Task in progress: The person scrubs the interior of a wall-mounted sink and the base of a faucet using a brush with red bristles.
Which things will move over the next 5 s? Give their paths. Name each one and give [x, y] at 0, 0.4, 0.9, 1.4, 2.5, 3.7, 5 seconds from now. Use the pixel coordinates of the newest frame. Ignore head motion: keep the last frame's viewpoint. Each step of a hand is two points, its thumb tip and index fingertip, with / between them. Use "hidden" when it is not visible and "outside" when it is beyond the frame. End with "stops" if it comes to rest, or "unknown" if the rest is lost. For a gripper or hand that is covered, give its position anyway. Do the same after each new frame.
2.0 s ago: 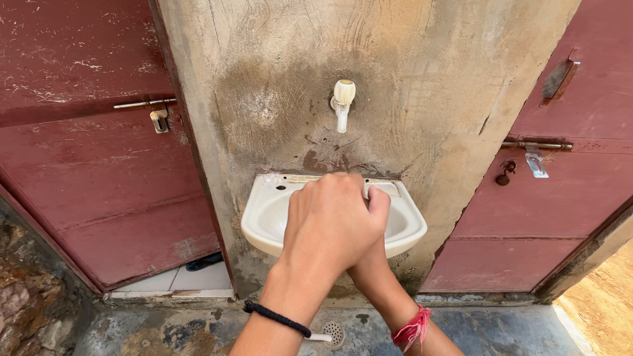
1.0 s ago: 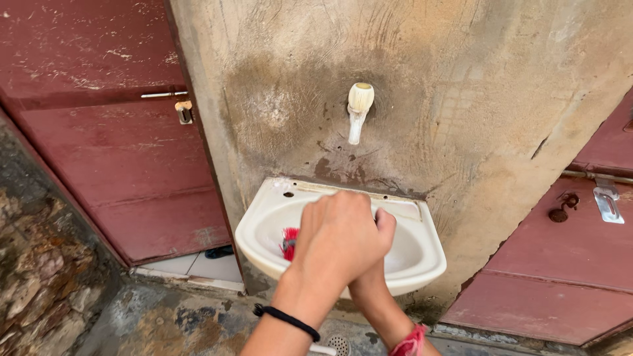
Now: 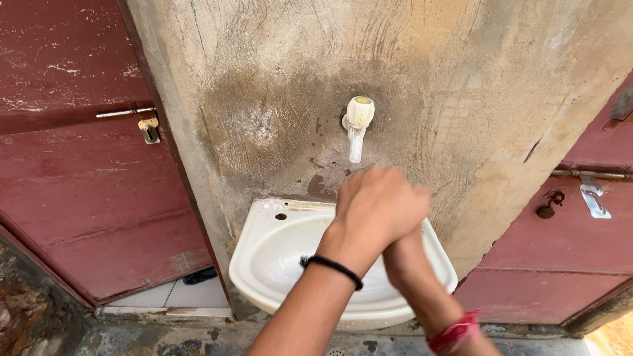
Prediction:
scrub brush with red bristles and dark gray handle: [352, 280] [332, 273] [306, 265] [309, 290] [355, 267] hidden [373, 262]
left hand: [422, 188]/[396, 209] [388, 197]/[363, 211] [347, 172]/[324, 199] [360, 171]/[337, 198] [376, 180]/[356, 207] [450, 163]/[427, 160] [456, 175]/[426, 176]
right hand: [377, 205]/[374, 194] [346, 211]/[348, 199] [309, 208]/[309, 195] [329, 211]/[327, 195] [333, 212]/[341, 200] [406, 160]/[403, 164] [400, 188]/[402, 190]

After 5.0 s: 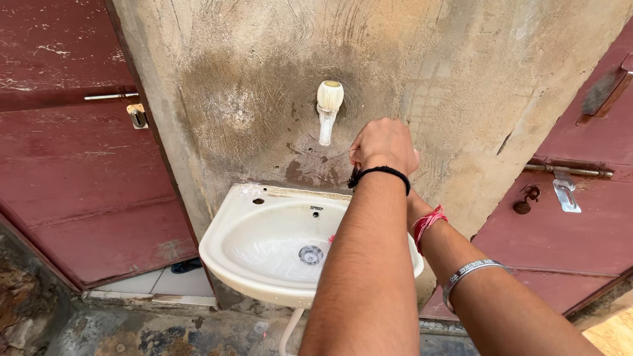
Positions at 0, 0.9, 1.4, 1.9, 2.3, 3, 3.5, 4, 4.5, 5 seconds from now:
scrub brush with red bristles and dark gray handle: [332, 238] [353, 241] [340, 215] [322, 196] [333, 206] [304, 198] [325, 201] [331, 194] [334, 193] [297, 206]
left hand: [409, 157]/[383, 158] [390, 141]/[384, 172] [324, 168]/[320, 139] [307, 160]/[318, 133] [289, 156]/[298, 124] [294, 156]/[297, 112] [293, 159]/[303, 119] stops
right hand: [362, 170]/[364, 173] [348, 187]/[348, 189] [339, 175]/[339, 193] [305, 191]/[314, 207] [314, 193]/[321, 212] [279, 191]/[292, 194] [308, 174]/[315, 188] [314, 179]/[323, 200] [319, 177]/[322, 196] [279, 195]/[292, 210]

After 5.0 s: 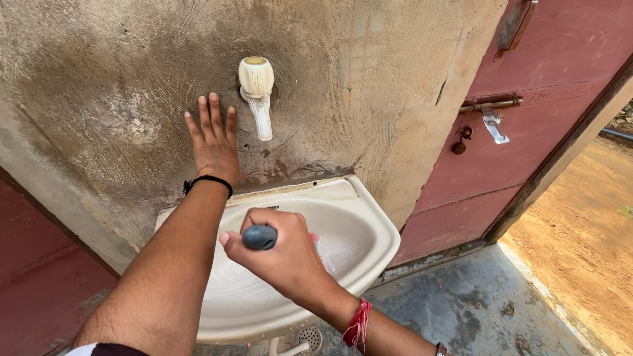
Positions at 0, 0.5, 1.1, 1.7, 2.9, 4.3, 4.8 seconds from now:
scrub brush with red bristles and dark gray handle: [264, 238] [256, 221] [244, 251] [265, 253] [282, 248] [288, 224] [290, 204]
left hand: [226, 160]/[229, 108] [219, 157]/[229, 108] [226, 163]/[232, 110] [226, 162]/[229, 109] [232, 169]/[231, 111] [266, 162]/[283, 204] [236, 186]/[251, 214]
right hand: [234, 232]/[257, 246] [226, 219]/[253, 241] [224, 199]/[243, 230] [236, 213]/[255, 248] [245, 221]/[271, 244] [278, 178]/[281, 208] [248, 197]/[262, 226]

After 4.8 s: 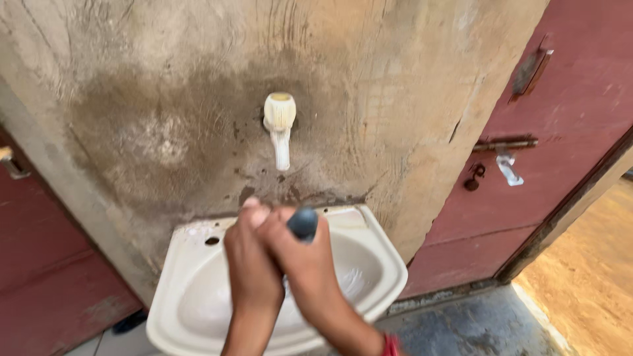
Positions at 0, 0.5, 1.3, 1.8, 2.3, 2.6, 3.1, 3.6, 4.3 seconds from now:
scrub brush with red bristles and dark gray handle: [301, 230] [286, 236] [304, 254] [326, 250] [343, 247] [361, 279] [366, 265] [362, 269] [368, 276]
left hand: [255, 210]/[266, 235] [264, 221]/[258, 219] [277, 231]/[286, 244] [289, 234]/[306, 245] [307, 225]/[315, 234] [327, 225]/[328, 234] [311, 193]/[336, 222] [296, 209]/[331, 234] [299, 218]/[334, 243]
right hand: [266, 223]/[275, 249] [250, 227]/[257, 253] [268, 258]/[282, 283] [321, 267]/[333, 281] [316, 246]/[331, 265] [324, 248]/[339, 267] [324, 213]/[343, 237] [323, 237]/[341, 254] [327, 252]/[343, 270]

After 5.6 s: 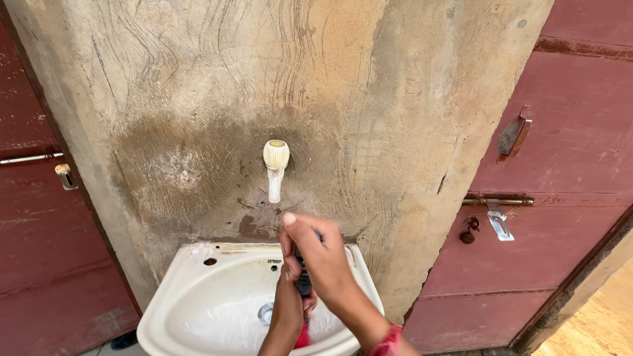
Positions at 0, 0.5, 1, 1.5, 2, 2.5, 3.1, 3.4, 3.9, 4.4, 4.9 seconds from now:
scrub brush with red bristles and dark gray handle: [304, 284] [293, 273] [293, 264] [282, 279] [286, 276] [294, 279] [307, 294] [300, 296] [310, 282] [293, 274] [287, 272]
left hand: [289, 260]/[308, 280] [275, 252]/[300, 270] [269, 246]/[293, 264] [257, 262]/[284, 263] [261, 257]/[287, 261] [266, 259]/[292, 264] [284, 260]/[298, 264] [285, 265]/[296, 274] [279, 253]/[302, 267] [274, 250]/[288, 262] [270, 251]/[281, 269]
right hand: [292, 221]/[290, 253] [281, 211]/[258, 198] [280, 203]/[260, 214] [261, 222]/[242, 235] [255, 223]/[240, 236] [260, 225]/[249, 242] [268, 239]/[281, 272] [261, 234]/[273, 273] [279, 217]/[288, 257] [256, 216]/[263, 246] [248, 216]/[256, 247]

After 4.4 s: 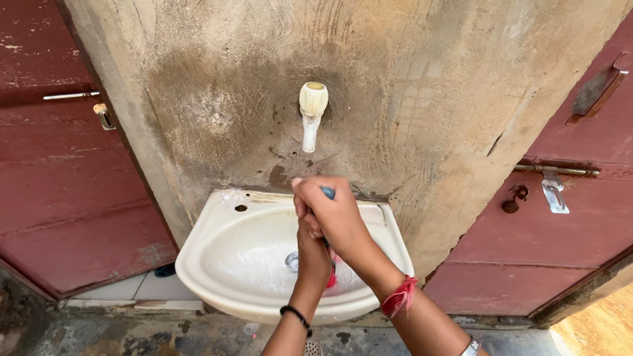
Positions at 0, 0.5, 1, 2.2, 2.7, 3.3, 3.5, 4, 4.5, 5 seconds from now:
scrub brush with red bristles and dark gray handle: [327, 242] [321, 241] [272, 250] [258, 238] [258, 249] [275, 255] [271, 262] [254, 254] [204, 265] [202, 260]
left hand: [306, 213]/[320, 227] [302, 214]/[313, 234] [274, 212]/[294, 220] [269, 217]/[288, 243] [265, 217]/[298, 248] [260, 212]/[303, 238] [256, 217]/[293, 248] [251, 206]/[284, 238] [228, 199]/[280, 212] [222, 181]/[279, 191]
right hand: [291, 176]/[297, 212] [281, 176]/[290, 213] [228, 177]/[234, 211] [266, 191]/[260, 213] [282, 196]/[272, 220] [272, 203]/[270, 225] [259, 213]/[257, 233] [254, 215]/[248, 230] [245, 236]/[239, 258] [247, 229]/[243, 250]

